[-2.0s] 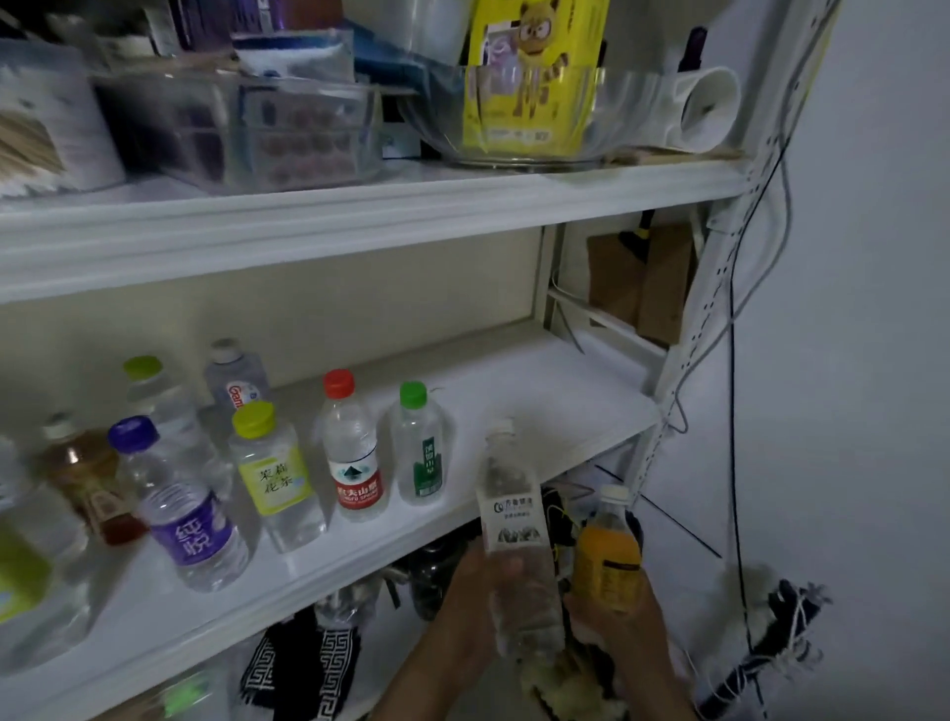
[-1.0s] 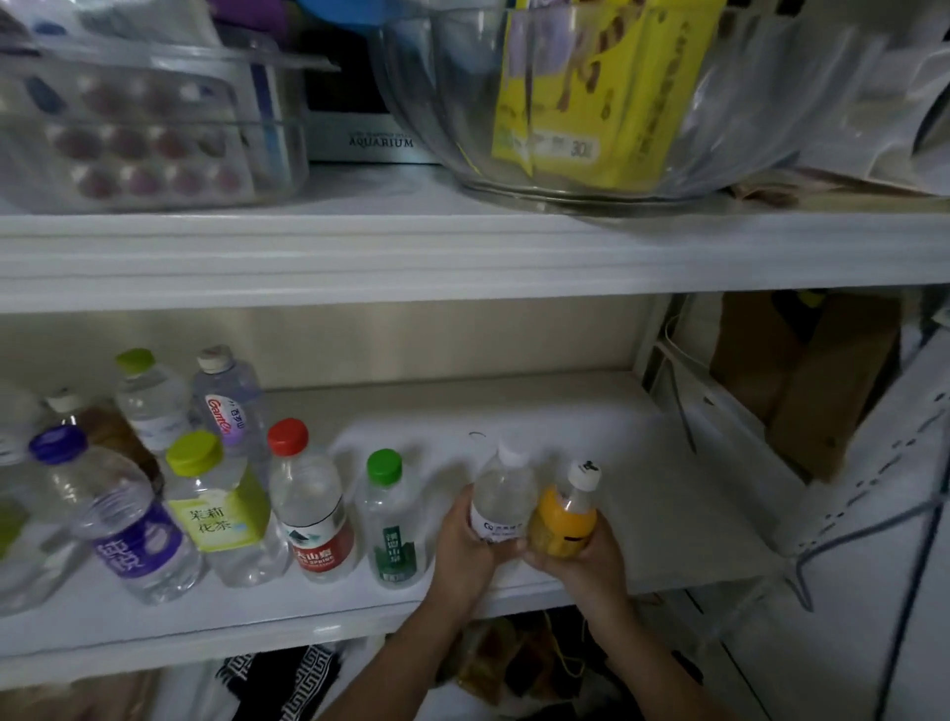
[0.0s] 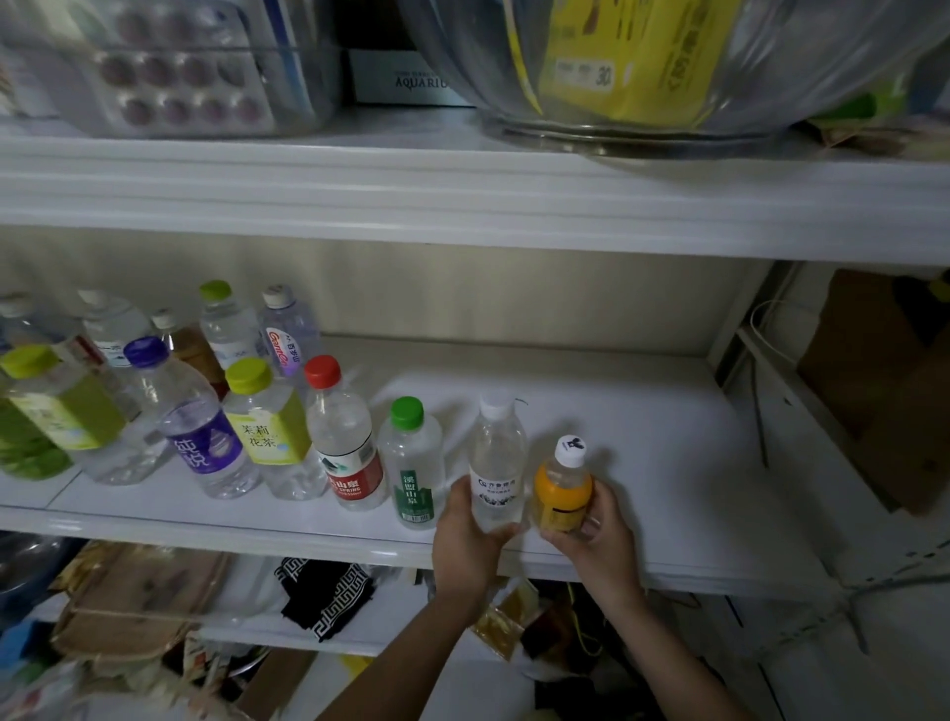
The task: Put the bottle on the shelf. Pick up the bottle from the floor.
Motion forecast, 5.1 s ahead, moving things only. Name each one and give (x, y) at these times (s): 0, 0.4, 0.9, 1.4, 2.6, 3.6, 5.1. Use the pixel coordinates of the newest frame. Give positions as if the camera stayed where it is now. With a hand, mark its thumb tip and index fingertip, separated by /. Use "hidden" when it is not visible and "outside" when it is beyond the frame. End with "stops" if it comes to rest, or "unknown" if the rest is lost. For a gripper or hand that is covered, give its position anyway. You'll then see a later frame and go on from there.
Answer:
left hand: (520, 527)/(482, 483) (520, 520)/(481, 483) (519, 518)/(477, 484) (521, 518)/(476, 486) (507, 518)/(465, 477) (404, 617)/(385, 563) outside
right hand: (537, 533)/(568, 481) (523, 520)/(561, 469) (528, 527)/(552, 462) (517, 525)/(563, 467) (537, 529)/(553, 479) (504, 633)/(567, 557) outside

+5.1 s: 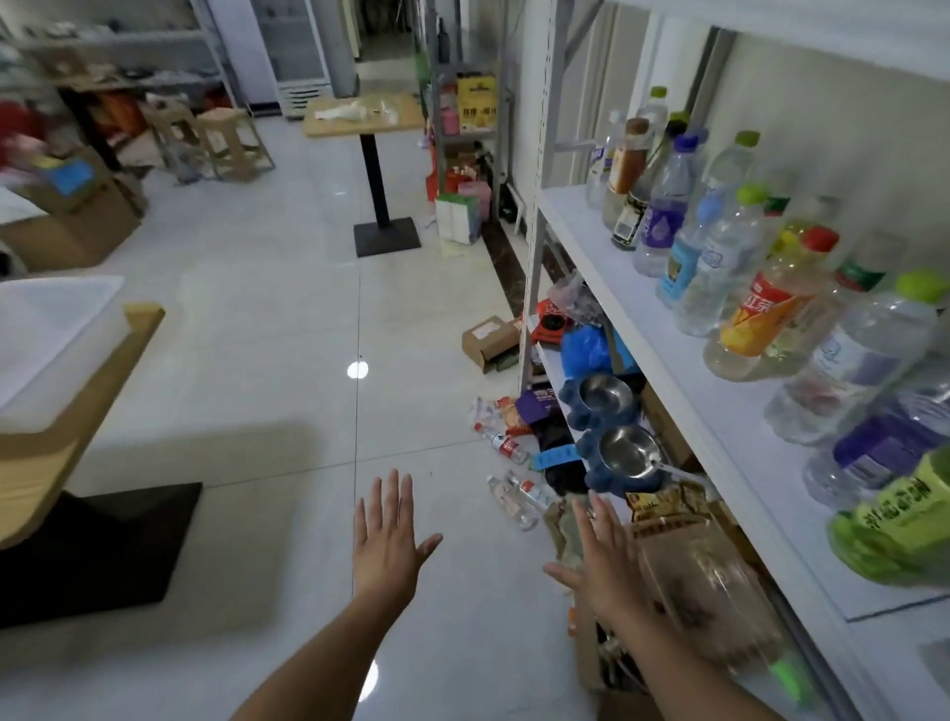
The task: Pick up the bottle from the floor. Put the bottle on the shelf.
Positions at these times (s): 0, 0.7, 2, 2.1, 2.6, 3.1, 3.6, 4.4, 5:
water bottle with red cap and red label: (502, 442) (502, 442) (502, 442) (502, 442) (483, 448) (475, 450) (475, 449) (438, 403) (449, 315)
clear bottle with white cap and cream-yellow label: (512, 502) (512, 502) (512, 502) (512, 502) (508, 499) (506, 505) (502, 501) (477, 452) (455, 362)
left hand: (438, 534)/(403, 498) (410, 367)/(398, 335) (490, 452)/(506, 429) (489, 451)/(507, 431) (480, 449)/(499, 451) (479, 436)/(475, 431) (480, 455)/(474, 452) (434, 409)/(444, 409) (436, 313)/(462, 331)
right hand: (542, 554)/(580, 488) (471, 410)/(510, 388) (485, 510)/(523, 493) (484, 511)/(522, 494) (507, 512)/(525, 483) (495, 518)/(515, 500) (486, 508)/(507, 505) (454, 445)/(476, 448) (408, 332)/(443, 362)

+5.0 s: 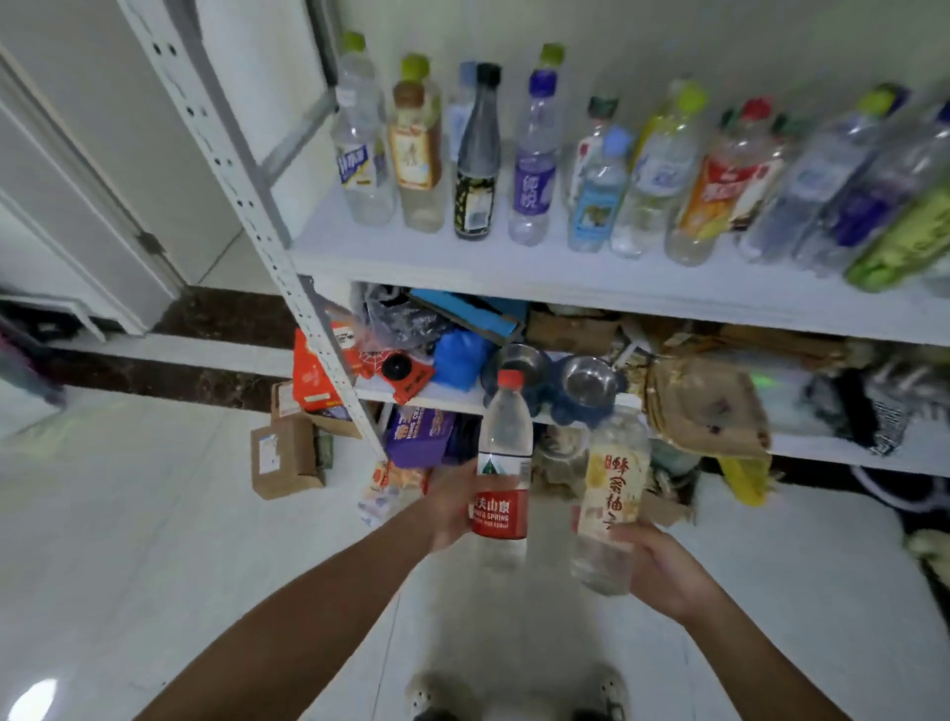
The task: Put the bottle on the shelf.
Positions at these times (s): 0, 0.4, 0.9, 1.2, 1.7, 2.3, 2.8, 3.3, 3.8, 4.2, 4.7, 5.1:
water bottle with red cap and red label: (503, 473) (824, 453) outside outside outside outside outside outside outside outside outside outside
clear bottle with white cap and cream-yellow label: (613, 494) outside outside outside outside outside outside outside outside outside outside outside
left hand: (525, 488)/(519, 466) (860, 482)/(824, 452) outside outside outside outside outside outside outside outside outside outside
right hand: (607, 545)/(578, 512) (936, 557)/(875, 526) outside outside outside outside outside outside outside outside outside outside

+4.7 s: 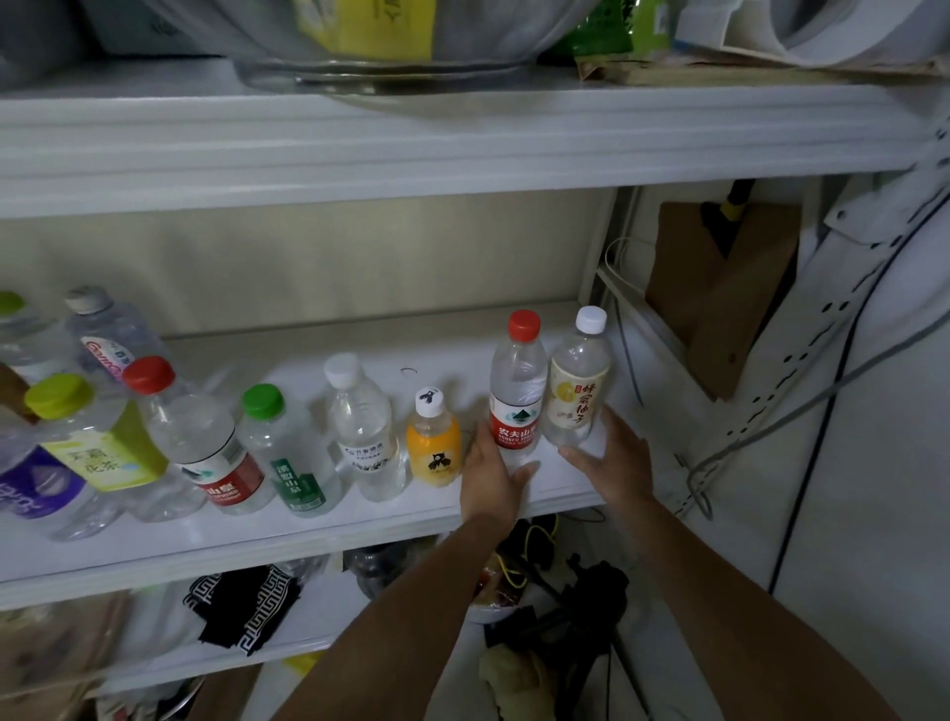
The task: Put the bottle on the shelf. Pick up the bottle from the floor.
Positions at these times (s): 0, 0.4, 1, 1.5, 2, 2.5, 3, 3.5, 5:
left hand: (536, 459)/(487, 417) (482, 605)/(449, 510) outside unknown
right hand: (558, 447)/(598, 408) (525, 576)/(574, 488) outside outside outside outside outside outside outside

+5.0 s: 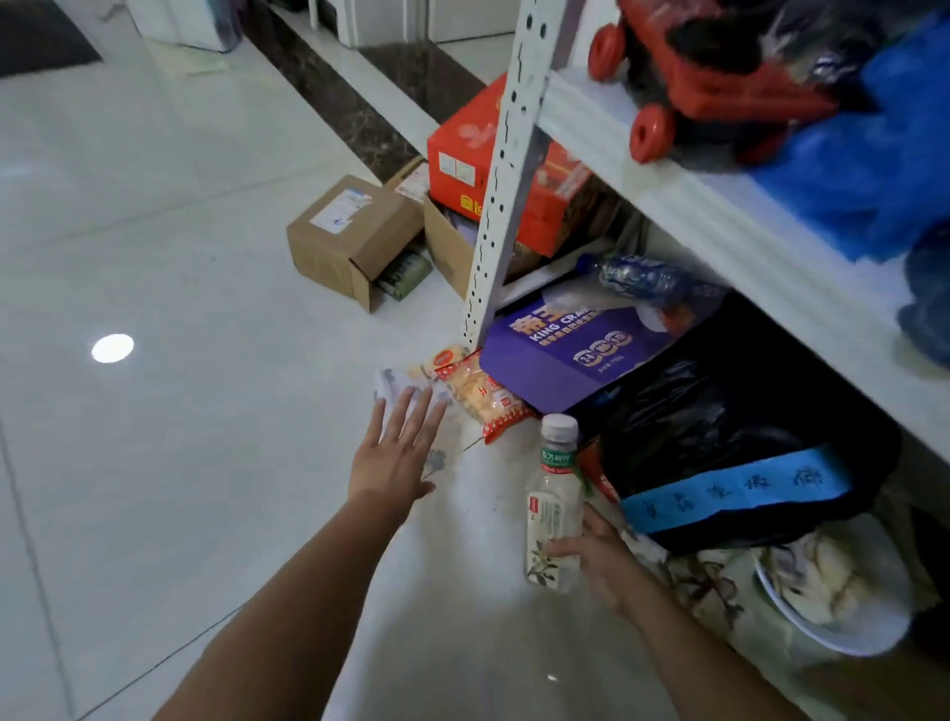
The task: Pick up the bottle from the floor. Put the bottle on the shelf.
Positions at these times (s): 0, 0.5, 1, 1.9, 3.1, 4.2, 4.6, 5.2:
right hand: (540, 558)/(546, 512) outside unknown

